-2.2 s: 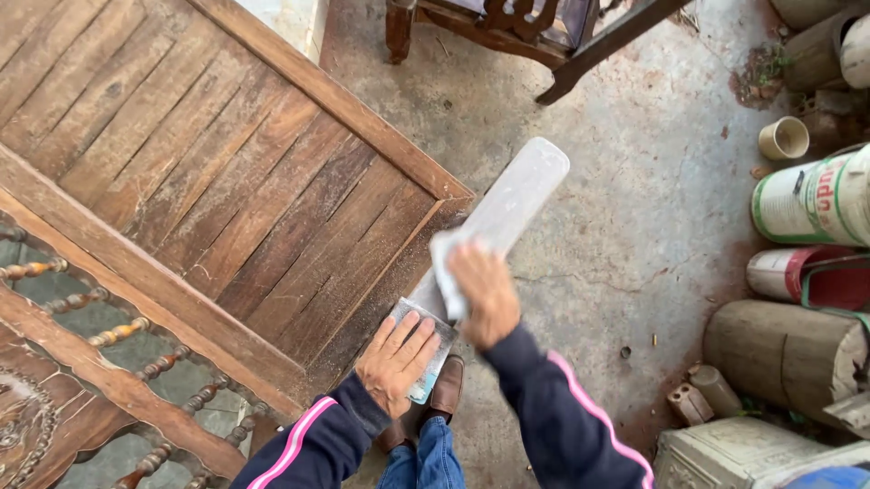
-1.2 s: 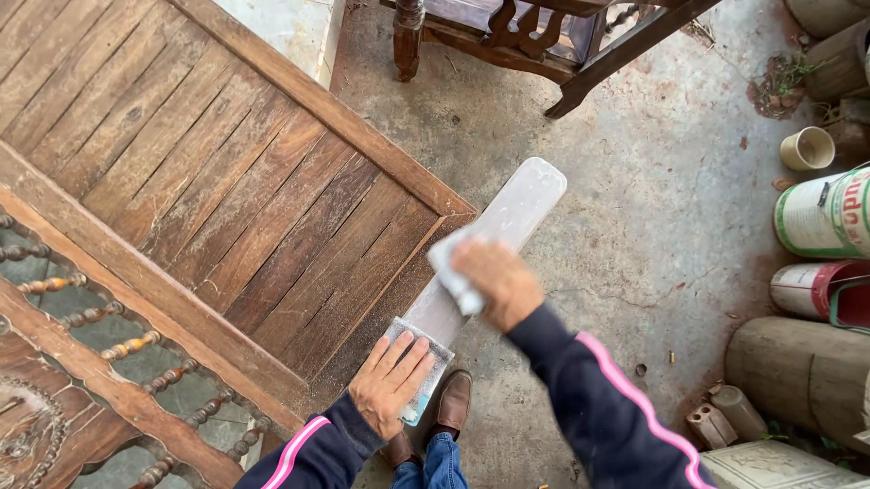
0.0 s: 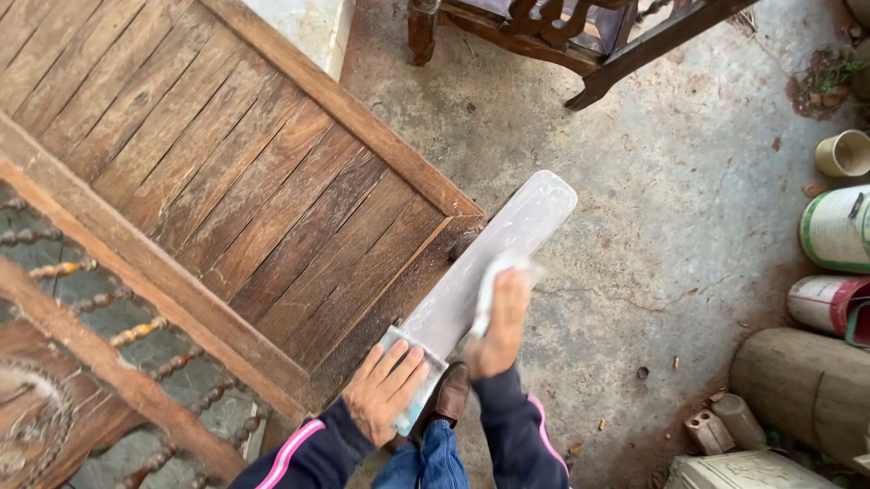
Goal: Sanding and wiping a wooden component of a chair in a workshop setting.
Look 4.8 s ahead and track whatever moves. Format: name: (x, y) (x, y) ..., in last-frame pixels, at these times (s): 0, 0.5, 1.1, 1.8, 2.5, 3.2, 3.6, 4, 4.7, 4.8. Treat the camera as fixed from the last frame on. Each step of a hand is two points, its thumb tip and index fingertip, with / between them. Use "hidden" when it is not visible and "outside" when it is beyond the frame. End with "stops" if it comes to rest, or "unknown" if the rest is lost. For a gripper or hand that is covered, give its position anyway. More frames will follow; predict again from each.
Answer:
grey-green sandpaper sheet: (408, 374) (403, 385) (388, 380) (314, 478) (307, 484) outside (424, 332) (431, 352) (417, 413) (401, 427)
whitish folded sandpaper sheet: (500, 288) (436, 336) (434, 347) (512, 241) (384, 411) (350, 440) (480, 257) (474, 314) (481, 339) (479, 339)
left hand: (406, 397)/(421, 360) (410, 410)/(415, 378) (412, 391)/(393, 374) (344, 478)/(308, 458) (356, 464)/(320, 457) outside (443, 336)/(417, 330) (445, 352)/(434, 355) (448, 404)/(410, 403) (418, 418)/(401, 409)
right hand: (488, 308)/(506, 276) (448, 364)/(427, 329) (471, 363)/(427, 336) (516, 272)/(488, 243) (422, 401)/(371, 398) (386, 447)/(327, 454) (496, 290)/(459, 275) (496, 334)/(461, 334) (514, 339)/(464, 355) (510, 343)/(461, 357)

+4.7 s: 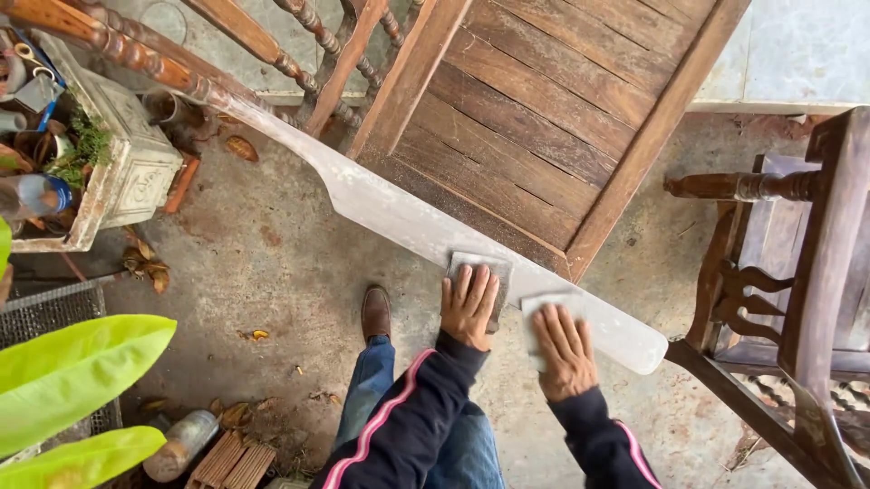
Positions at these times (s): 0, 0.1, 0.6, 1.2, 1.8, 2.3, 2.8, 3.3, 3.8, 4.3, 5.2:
grey-green sandpaper sheet: (478, 283) (459, 270) (430, 264) (449, 261) (416, 254) (321, 224) (409, 266) (475, 312) (466, 303) (406, 260) (316, 211)
whitish folded sandpaper sheet: (552, 325) (550, 323) (519, 296) (502, 304) (489, 303) (423, 284) (501, 307) (594, 361) (604, 356) (612, 357) (614, 361)
left hand: (490, 309)/(494, 276) (467, 283)/(481, 268) (440, 300)/(448, 262) (466, 287)/(469, 258) (423, 289)/(436, 258) (325, 253)/(341, 221) (411, 290)/(427, 265) (471, 326)/(478, 312) (481, 335)/(475, 312) (402, 278)/(408, 260) (336, 230)/(334, 205)
right hand: (555, 353)/(538, 313) (549, 350)/(534, 311) (515, 325)/(504, 290) (506, 332)/(494, 294) (487, 337)/(484, 293) (410, 313)/(424, 271) (479, 333)/(500, 298) (572, 367)/(594, 352) (575, 362)/(592, 346) (585, 361)/(607, 345) (587, 368)/(609, 348)

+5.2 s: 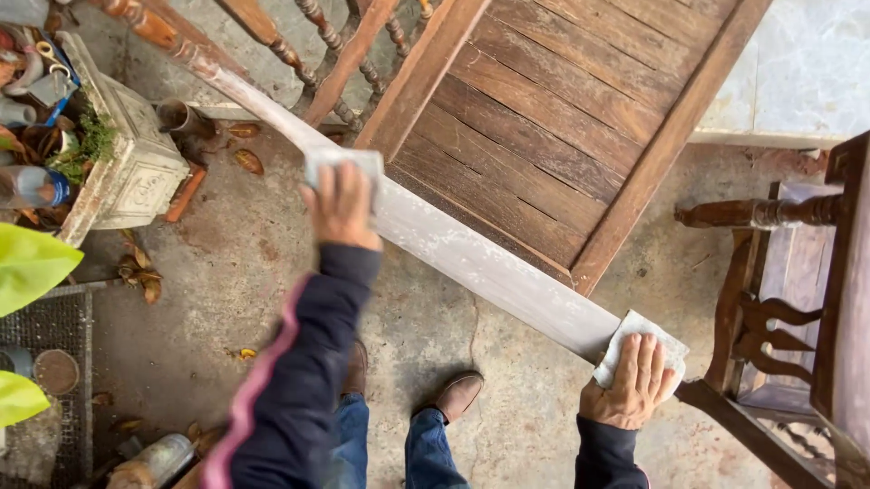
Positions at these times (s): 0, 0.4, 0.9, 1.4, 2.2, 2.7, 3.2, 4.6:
grey-green sandpaper sheet: (344, 178) (459, 265) (479, 264) (348, 179) (352, 170) (351, 177) (351, 178) (342, 175)
whitish folded sandpaper sheet: (642, 353) (638, 351) (639, 347) (503, 306) (494, 291) (491, 302) (527, 297) (639, 364)
left hand: (361, 202)/(363, 172) (467, 295)/(477, 283) (482, 286)/(489, 273) (359, 219)/(369, 175) (363, 202)/(371, 167) (361, 208)/(369, 174) (358, 201)/(368, 175) (352, 203)/(363, 173)
right hand: (612, 362)/(636, 339) (607, 354)/(632, 333) (610, 349)/(636, 332) (506, 330)/(508, 291) (468, 307)/(489, 272) (496, 324)/(514, 291) (511, 323)/(536, 289) (595, 366)/(614, 331)

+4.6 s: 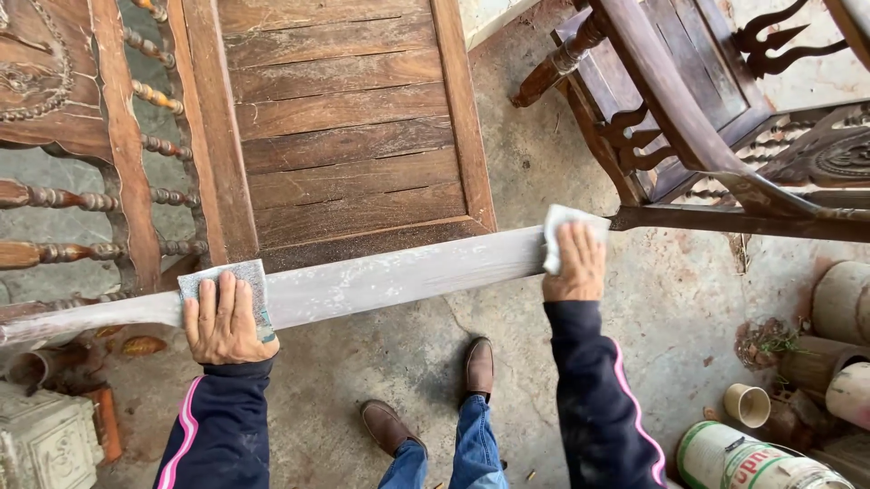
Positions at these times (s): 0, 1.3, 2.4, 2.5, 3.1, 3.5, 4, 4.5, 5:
grey-green sandpaper sheet: (224, 299) (216, 309) (321, 476) (332, 458) (372, 483) outside outside (390, 488) (365, 486)
whitish folded sandpaper sheet: (574, 238) (448, 269) (318, 390) (230, 404) (258, 439) (317, 424) (136, 450) (150, 429) (446, 373)
left hand: (255, 313)/(241, 282) (258, 326)/(228, 290) (331, 483)/(318, 480) (339, 469)/(326, 461) outside/(371, 484) outside outside outside/(376, 484) outside/(373, 488)
right hand: (549, 265)/(539, 229) (458, 289)/(435, 264) (350, 392)/(303, 407) (271, 405)/(214, 426) (289, 428)/(239, 465) (346, 402)/(302, 444) (193, 448)/(137, 480) (213, 419)/(122, 462) (470, 356)/(430, 392)

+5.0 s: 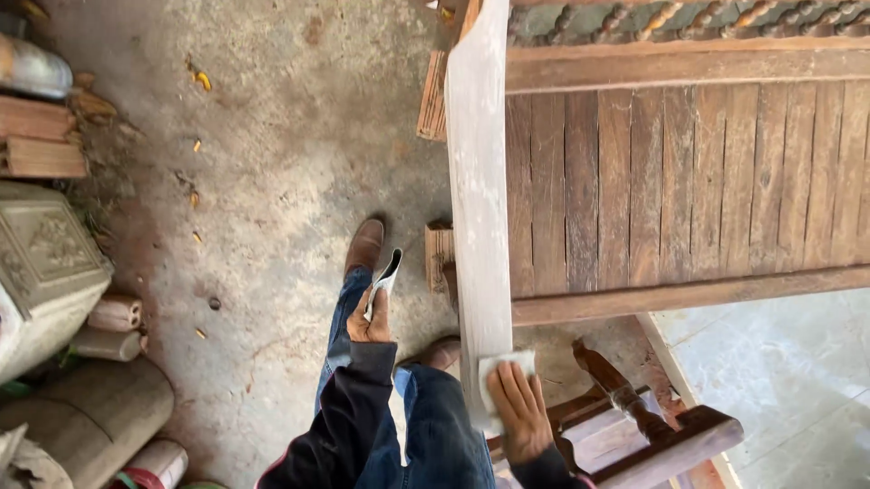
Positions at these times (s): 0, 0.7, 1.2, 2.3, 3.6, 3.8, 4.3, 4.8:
grey-green sandpaper sheet: (385, 280) (394, 315) (418, 331) (409, 224) (445, 396) (453, 406) (457, 440) (460, 439)
whitish folded sandpaper sheet: (506, 382) (490, 395) (498, 336) (453, 254) (456, 292) (471, 399) (466, 413) (472, 381)
left hand: (382, 296)/(379, 284) (392, 327)/(390, 318) (416, 343)/(411, 320) (410, 250)/(407, 218) (449, 418)/(447, 395) (457, 437)/(453, 414) (461, 444)/(460, 427) (461, 440)/(471, 446)
right hand: (513, 400)/(497, 371) (493, 413)/(478, 383) (509, 362)/(485, 325) (447, 289)/(438, 244) (454, 318)/(441, 282) (475, 410)/(456, 382) (467, 430)/(450, 405) (470, 392)/(454, 370)

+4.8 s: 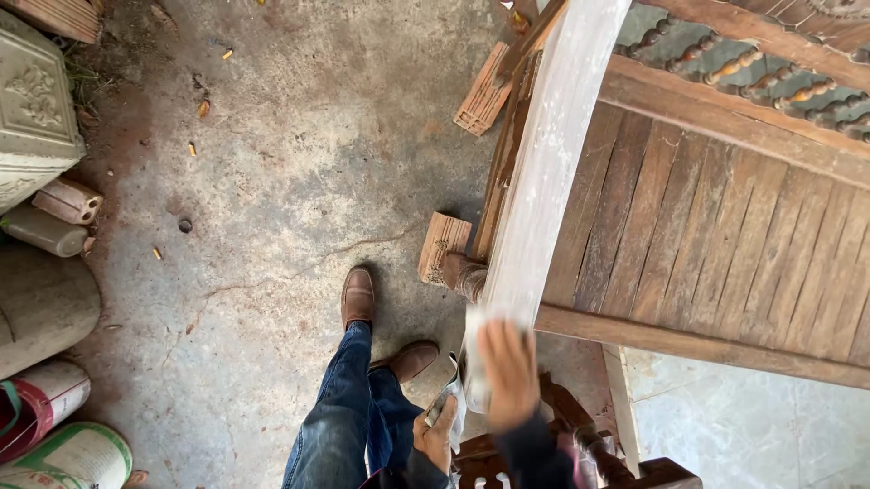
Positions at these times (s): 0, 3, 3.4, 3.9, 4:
grey-green sandpaper sheet: (449, 401) (506, 130) (511, 152) (518, 271) (573, 156)
whitish folded sandpaper sheet: (495, 346) hidden (488, 441) (500, 420) (509, 413)
left hand: (451, 402)/(459, 410) (511, 147)/(516, 125) (509, 155)/(512, 139) (509, 288)/(519, 258) (548, 201)/(558, 169)

